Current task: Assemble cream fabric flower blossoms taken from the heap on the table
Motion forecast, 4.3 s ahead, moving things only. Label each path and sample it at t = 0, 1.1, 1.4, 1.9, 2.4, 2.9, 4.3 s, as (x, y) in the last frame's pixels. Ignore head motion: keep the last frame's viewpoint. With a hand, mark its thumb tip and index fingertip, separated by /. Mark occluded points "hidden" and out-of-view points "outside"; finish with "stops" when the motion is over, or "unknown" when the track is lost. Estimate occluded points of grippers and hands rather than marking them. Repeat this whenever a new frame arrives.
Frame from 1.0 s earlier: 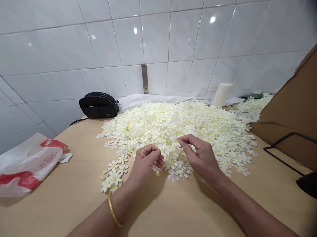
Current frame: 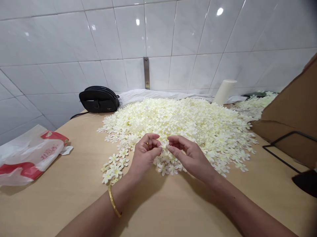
cream fabric blossom: (164, 143) (169, 149) (164, 151) (162, 149) (169, 150) (167, 149) (163, 157)
left hand: (163, 149)/(160, 139) (168, 146)/(168, 154) (165, 146)/(162, 154) (159, 140)/(162, 151) (169, 152)/(168, 156) (168, 151)/(166, 155) (163, 150)/(163, 153)
right hand: (171, 147)/(169, 143) (171, 145)/(175, 155) (176, 144)/(172, 147) (170, 152)/(164, 154) (173, 149)/(177, 159) (172, 147)/(173, 156) (178, 143)/(176, 147)

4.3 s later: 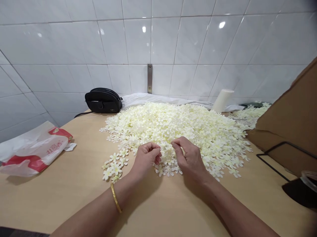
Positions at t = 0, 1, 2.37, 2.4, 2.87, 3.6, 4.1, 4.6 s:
cream fabric blossom: (161, 158) hidden hidden hidden (131, 190) (131, 190) (156, 197) (174, 208)
left hand: (161, 151)/(161, 154) (160, 145)/(160, 145) (144, 184)/(145, 188) (136, 183)/(138, 188) (129, 203)/(131, 205) (115, 181)/(122, 175) (130, 175)/(133, 169) (169, 233)/(179, 212)
right hand: (175, 145)/(173, 149) (172, 147)/(170, 148) (171, 153)/(170, 153) (170, 153)/(170, 153) (168, 155)/(167, 154) (172, 159)/(169, 158) (169, 215)/(158, 197) (192, 223)/(174, 204)

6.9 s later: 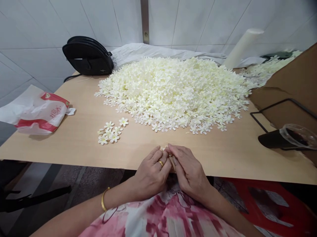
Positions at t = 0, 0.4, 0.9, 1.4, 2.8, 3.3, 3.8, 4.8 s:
cream fabric blossom: (165, 148) (166, 148) (166, 149) (167, 149) (167, 133) (175, 138) (168, 106) (164, 100)
left hand: (166, 168)/(171, 160) (172, 168)/(176, 163) (166, 152)/(172, 152) (171, 141)/(170, 141) (171, 136)/(165, 140) (176, 140)/(170, 145) (168, 98)/(165, 105) (167, 101)/(163, 106)
right hand: (178, 163)/(167, 148) (179, 165)/(167, 148) (181, 158)/(173, 148) (175, 155)/(166, 146) (173, 148)/(165, 134) (178, 142)/(173, 136) (174, 111)/(177, 120) (168, 106)/(165, 93)

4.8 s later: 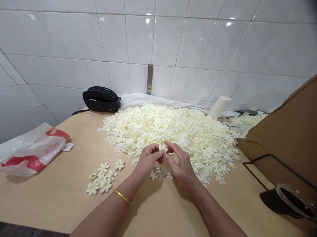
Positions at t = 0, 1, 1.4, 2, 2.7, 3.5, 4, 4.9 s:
cream fabric blossom: (163, 148) (163, 152) (166, 153) (163, 155) (165, 151) (164, 155) stops
right hand: (167, 156)/(164, 143) (168, 154)/(164, 151) (171, 150)/(170, 156) (168, 155)/(162, 155) (169, 154)/(167, 157) (169, 155)/(165, 157) stops

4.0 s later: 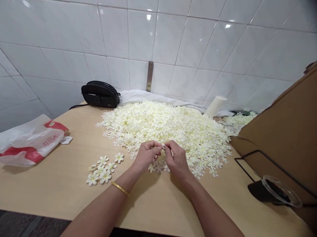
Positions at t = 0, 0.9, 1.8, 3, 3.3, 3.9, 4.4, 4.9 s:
cream fabric blossom: (163, 147) (162, 149) (162, 149) (169, 190) (171, 186) (169, 183) (174, 188) (159, 178)
left hand: (165, 148)/(162, 150) (164, 147)/(160, 150) (163, 146)/(161, 150) (163, 178)/(159, 187) (166, 188)/(165, 188) (172, 192)/(168, 197) (172, 189)/(173, 191) (160, 183)/(155, 183)
right hand: (167, 147)/(164, 150) (167, 148)/(163, 151) (167, 147)/(164, 150) (175, 191)/(172, 189) (177, 189)/(175, 193) (186, 197)/(181, 181) (178, 195)/(176, 193) (175, 183)/(172, 189)

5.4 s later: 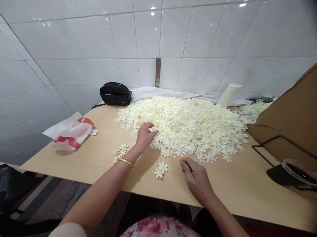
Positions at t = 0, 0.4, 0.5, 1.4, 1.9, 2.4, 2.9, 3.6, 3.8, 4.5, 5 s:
cream fabric blossom: (163, 167) (161, 167) (164, 167) (171, 170) (171, 166) (169, 170) (164, 169) (161, 167) (162, 167) (169, 166) (160, 167)
cream fabric blossom: (158, 173) (156, 170) (155, 169) (152, 159) stops
left hand: (159, 129)/(156, 128) (160, 174)/(161, 174) (154, 175)/(157, 177) (166, 176)/(169, 176) (169, 170)/(172, 166) (169, 172)/(170, 170) (165, 170)/(167, 174) (162, 168)/(163, 166) (163, 169)/(162, 170) (167, 183)/(172, 173) (162, 171)/(160, 171)
right hand: (184, 162)/(182, 166) (168, 168)/(163, 165) (168, 168)/(163, 167) (177, 168)/(175, 172) (174, 169)/(175, 170) (172, 172)/(168, 165) (166, 171)/(160, 163) (165, 173)/(158, 167) (164, 171)/(163, 166) (170, 162)/(171, 172) (163, 170)/(162, 173)

